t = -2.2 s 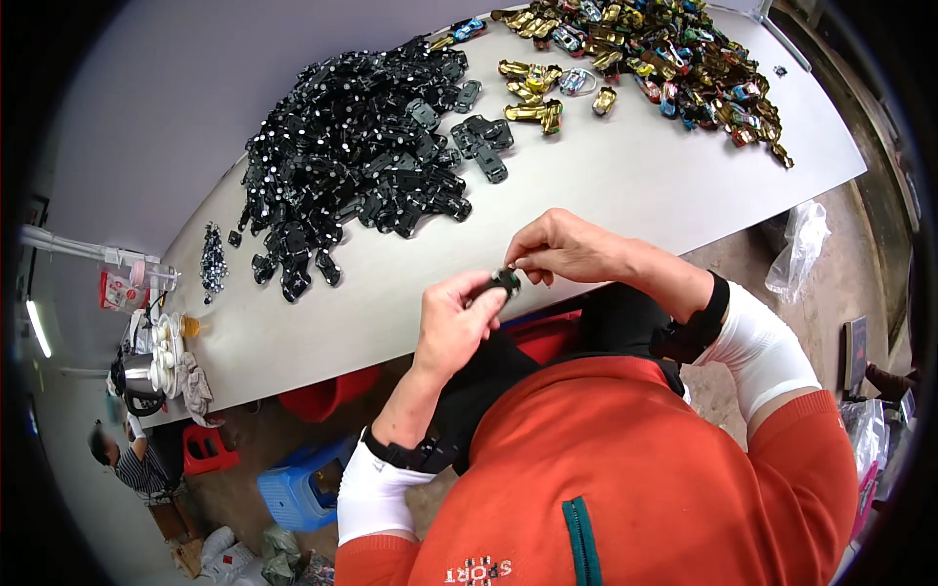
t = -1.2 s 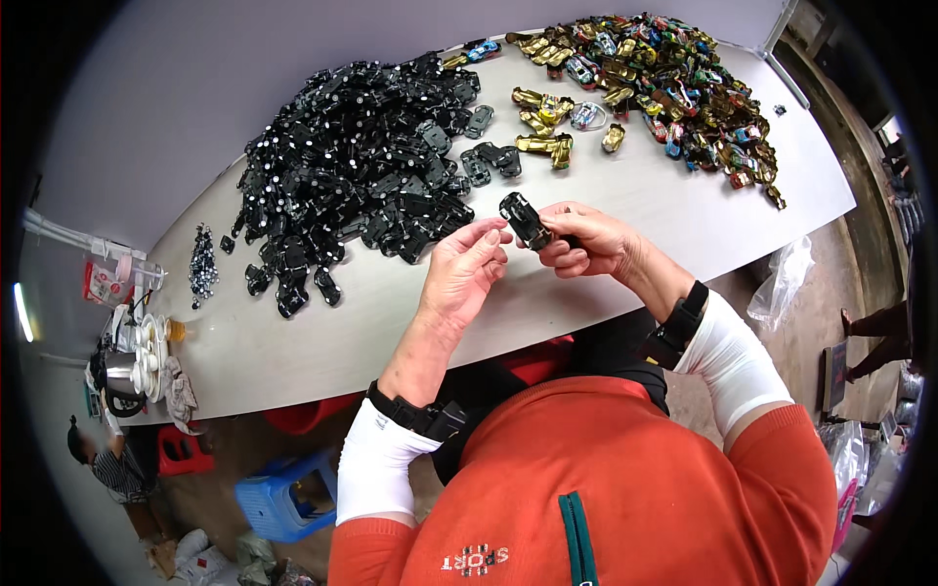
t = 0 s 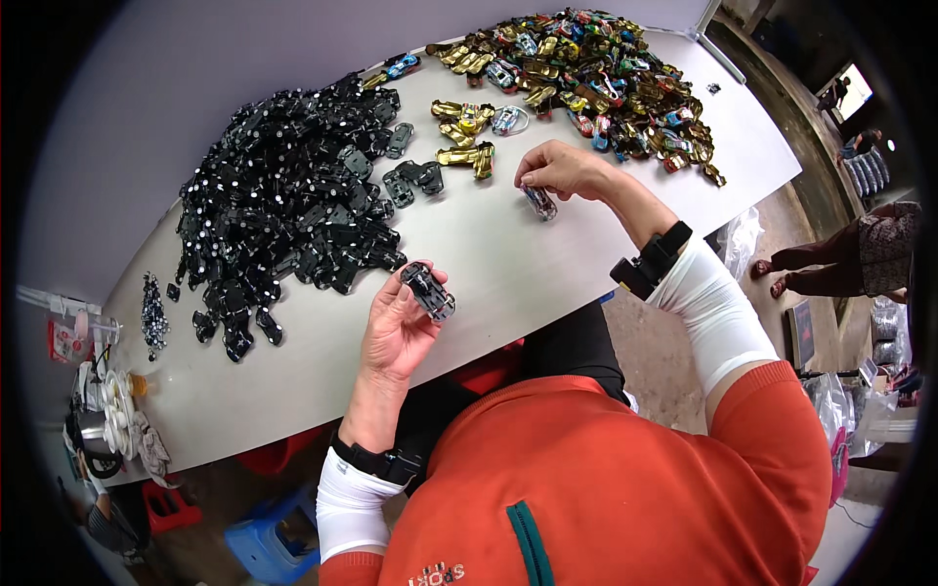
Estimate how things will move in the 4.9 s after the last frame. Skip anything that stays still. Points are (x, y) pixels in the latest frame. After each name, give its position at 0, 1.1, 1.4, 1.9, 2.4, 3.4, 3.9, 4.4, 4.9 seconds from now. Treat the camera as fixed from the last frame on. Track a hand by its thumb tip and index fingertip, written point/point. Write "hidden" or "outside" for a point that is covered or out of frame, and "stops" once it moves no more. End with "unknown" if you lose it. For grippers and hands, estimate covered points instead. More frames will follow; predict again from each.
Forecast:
small black-handled screwdriver: hidden (478, 254) (478, 262) (459, 289) (451, 260) (444, 283) (458, 298) (468, 304) (465, 313)
black toy car chassis: (428, 292) (408, 285) (412, 287) (408, 298) (401, 296) (408, 286) (405, 283) (425, 314) (433, 319)
gold and pink toy car shell: (539, 201) (423, 274) (419, 279) (399, 298) (392, 296) (407, 283) (405, 280) (427, 311) (436, 316)
left hand: (406, 285)/(422, 262) (397, 285)/(400, 255) (419, 294)/(409, 257) (429, 305)/(411, 266) (388, 285)/(393, 278) (408, 279)/(404, 273) (398, 277)/(394, 273) (427, 309)/(434, 303) (437, 318)/(444, 310)
right hand: (523, 184)/(519, 187) (441, 282)/(445, 266) (445, 290)/(448, 265) (438, 311)/(439, 284) (426, 283)/(432, 266) (441, 284)/(438, 285) (436, 284)/(430, 296) (462, 300)/(450, 302) (457, 309)/(457, 310)

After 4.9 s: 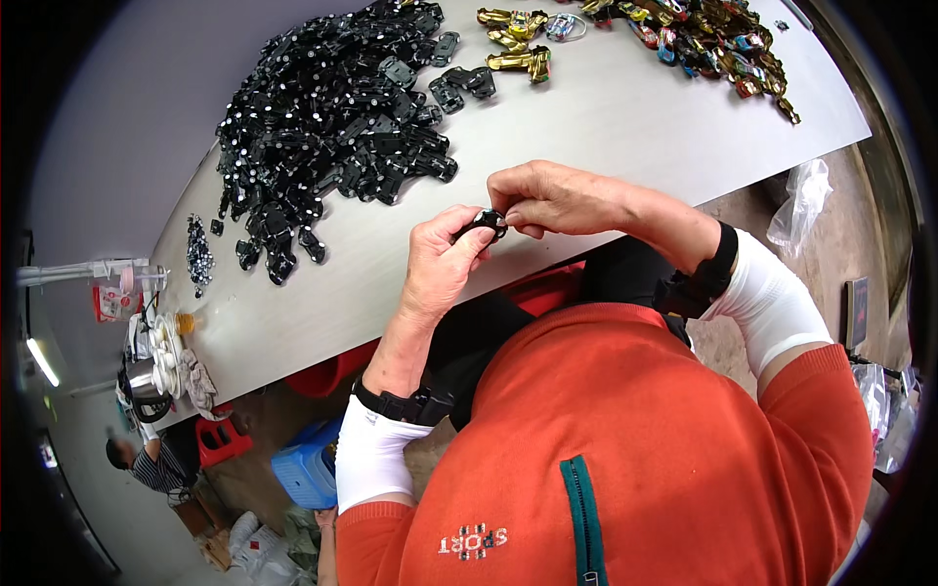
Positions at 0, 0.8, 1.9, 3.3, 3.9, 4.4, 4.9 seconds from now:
small black-handled screwdriver: (519, 223) (566, 182) hidden hidden hidden (622, 153) (585, 143)
black toy car chassis: (482, 227) (520, 277) hidden hidden hidden hidden hidden
gold and pink toy car shell: (484, 221) (522, 272) hidden hidden hidden hidden hidden
black toy car chassis: (440, 167) (440, 167) (446, 154) (461, 211) (491, 209) (490, 211) (474, 159)
green, red and gold toy car shell: (539, 64) (539, 64) (539, 64) (561, 76) (599, 148) (580, 131) (537, 141)
left hand: (489, 229)/(497, 220) (522, 282)/(532, 275) (432, 206)/(442, 202) (463, 214)/(469, 186) (491, 212)/(495, 185) (493, 215)/(496, 188) (480, 163)/(490, 144)
right hand: (510, 217)/(510, 219) (546, 160)/(537, 175) (473, 160)/(463, 146) (583, 63)/(587, 58) (628, 106)/(635, 95) (585, 128)/(595, 155) (537, 120)/(559, 166)

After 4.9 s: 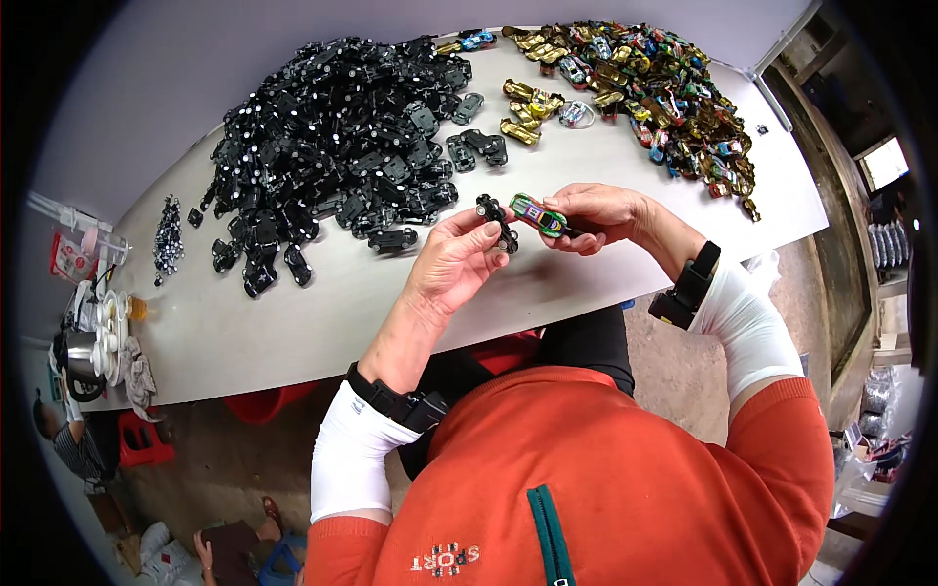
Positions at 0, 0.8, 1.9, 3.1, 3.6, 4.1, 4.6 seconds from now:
small black-handled screwdriver: (580, 226) (560, 198) (542, 231) (533, 229) (510, 259) (495, 253) (491, 241)
black toy car chassis: (497, 223) (468, 233) (470, 228) (486, 253) (446, 240) (449, 235) (451, 231)
green, red and gold toy car shell: (538, 215) (518, 197) (487, 223) (486, 241) (449, 234) (453, 230) (451, 225)
left hand: (490, 226)/(500, 210) (471, 244)/(478, 214) (485, 251)/(472, 201) (492, 240)/(477, 193) (427, 224)/(431, 230) (439, 222)/(437, 227) (447, 220)/(436, 221)
right hand: (545, 197)/(553, 241) (524, 211)/(517, 193) (501, 248)/(490, 205) (500, 252)/(462, 208) (503, 244)/(487, 259) (496, 251)/(478, 253) (489, 240)/(474, 244)

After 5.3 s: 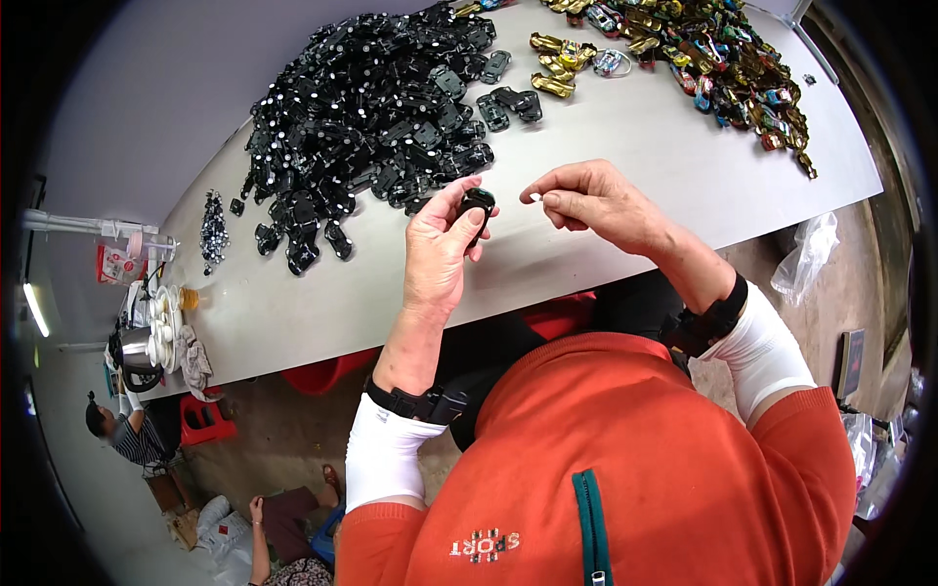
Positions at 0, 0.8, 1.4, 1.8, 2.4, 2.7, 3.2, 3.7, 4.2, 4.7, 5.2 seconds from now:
small black-handled screwdriver: (551, 202) (540, 232) (541, 227) (549, 237) (622, 180) hidden hidden hidden hidden hidden hidden
black toy car chassis: (473, 212) (500, 234) (500, 230) (505, 237) (532, 322) hidden hidden hidden hidden hidden hidden
green, red and gold toy car shell: (476, 204) (504, 228) (504, 224) (508, 231) (534, 317) hidden hidden hidden hidden hidden hidden
black toy car chassis: (426, 207) (426, 207) (426, 207) (426, 207) (426, 207) (426, 207) (431, 209) (467, 203) (529, 198) (489, 189) (487, 209)
green, yellow and gold toy car shell: (553, 86) (553, 86) (553, 86) (553, 86) (553, 86) (553, 86) (574, 110) (594, 107) (622, 111) (618, 114) (615, 117)
left hand: (481, 206)/(481, 188) (510, 235)/(513, 221) (506, 226)/(510, 222) (510, 233)/(514, 227) (534, 309)/(540, 311) (534, 352)/(535, 326) (418, 223)/(419, 203) (459, 195)/(467, 195) (511, 174)/(519, 186) (478, 188)/(479, 168) (469, 204)/(487, 177)
right hand: (546, 199)/(526, 203) (533, 230)/(534, 237) (527, 220)/(528, 234) (531, 226)/(535, 244) (604, 154)/(601, 161) (585, 132)/(582, 118) (596, 110)/(603, 118) (607, 125)/(615, 127) (552, 177)/(553, 175) (598, 110)/(601, 104) (626, 122)/(607, 107)

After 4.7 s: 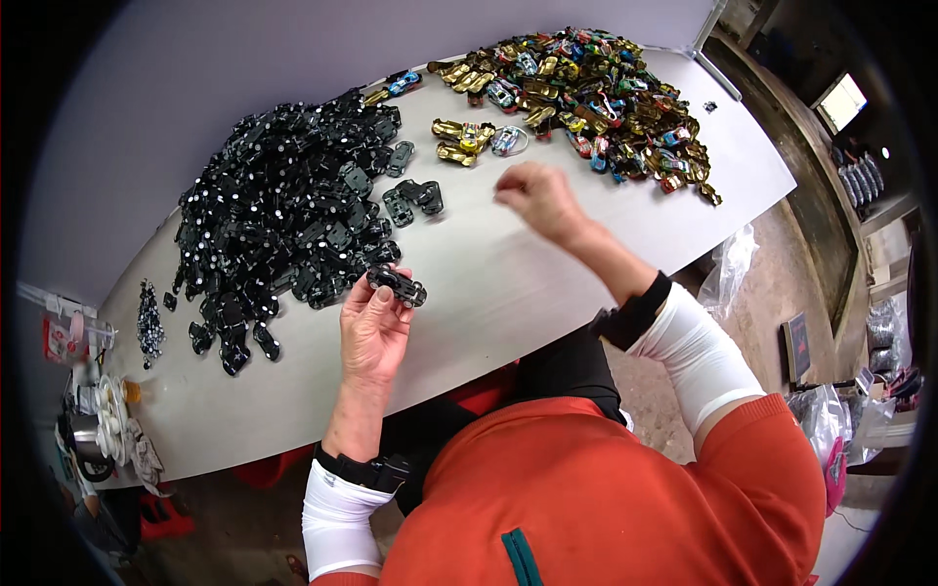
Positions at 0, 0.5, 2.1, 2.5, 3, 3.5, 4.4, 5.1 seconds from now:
small black-handled screwdriver: hidden hidden (452, 304) (451, 303) (451, 301) (444, 312) (440, 333) (454, 321)
black toy car chassis: (397, 286) (395, 308) (396, 307) (408, 320) (381, 306) (396, 311) (380, 297) (415, 325)
green, yellow and gold toy car shell: (514, 196) (511, 199) (393, 313) (396, 319) (376, 304) (395, 308) (382, 297) (418, 321)
left hand: (387, 287)/(387, 266) (379, 305)/(394, 275) (409, 321)/(387, 282) (414, 324)/(398, 285) (371, 300)/(365, 291) (393, 305)/(389, 295) (372, 282)/(377, 272) (420, 323)/(426, 309)
right hand: (496, 192)/(499, 186) (524, 198)/(506, 187) (424, 316)/(395, 285) (427, 310)/(397, 287) (429, 294)/(415, 295) (433, 307)/(427, 313) (433, 317)/(429, 322) (441, 316)/(446, 322)

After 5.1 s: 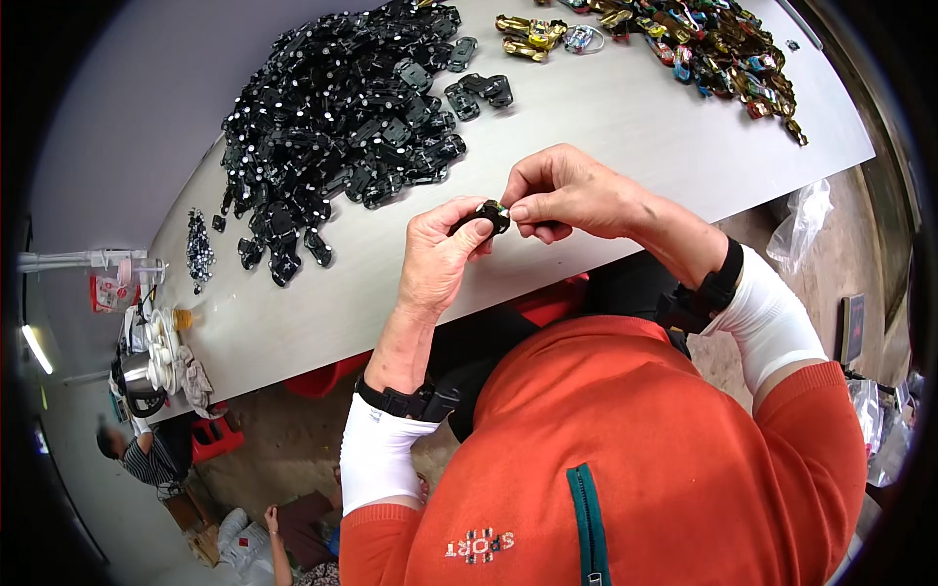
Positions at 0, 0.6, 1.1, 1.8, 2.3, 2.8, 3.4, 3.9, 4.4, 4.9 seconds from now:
small black-handled screwdriver: (528, 218) (523, 210) (594, 154) hidden hidden hidden hidden (535, 164) (520, 188) hidden
black toy car chassis: (482, 221) (479, 214) (540, 326) hidden hidden hidden hidden hidden hidden hidden
green, yellow and gold toy car shell: (487, 215) (482, 209) (548, 325) hidden hidden hidden hidden hidden hidden hidden
black toy car chassis: (478, 86) (478, 86) (478, 86) (477, 84) (494, 150) (477, 200) (459, 199) (446, 198) (447, 198) (450, 205)
yellow, orange and gold toy car shell: hidden hidden hidden hidden hidden (537, 34) (559, 123) (487, 170) (465, 189) (459, 192)
left hand: (489, 220)/(496, 205) (486, 211)/(493, 204) (539, 317)/(546, 314) (536, 326)/(540, 308) (466, 143)/(476, 122) (447, 188)/(475, 176) (444, 210)/(449, 175) (432, 205)/(435, 169) (459, 216)/(442, 170) (470, 217)/(449, 172)
right hand: (513, 212)/(518, 220) (509, 203)/(504, 214) (574, 130)/(563, 140) (487, 92)/(502, 77) (503, 132)/(499, 148) (531, 34)/(554, 28) (570, 131)/(559, 115) (495, 189)/(485, 168) (488, 213)/(448, 166) (494, 218)/(443, 177)

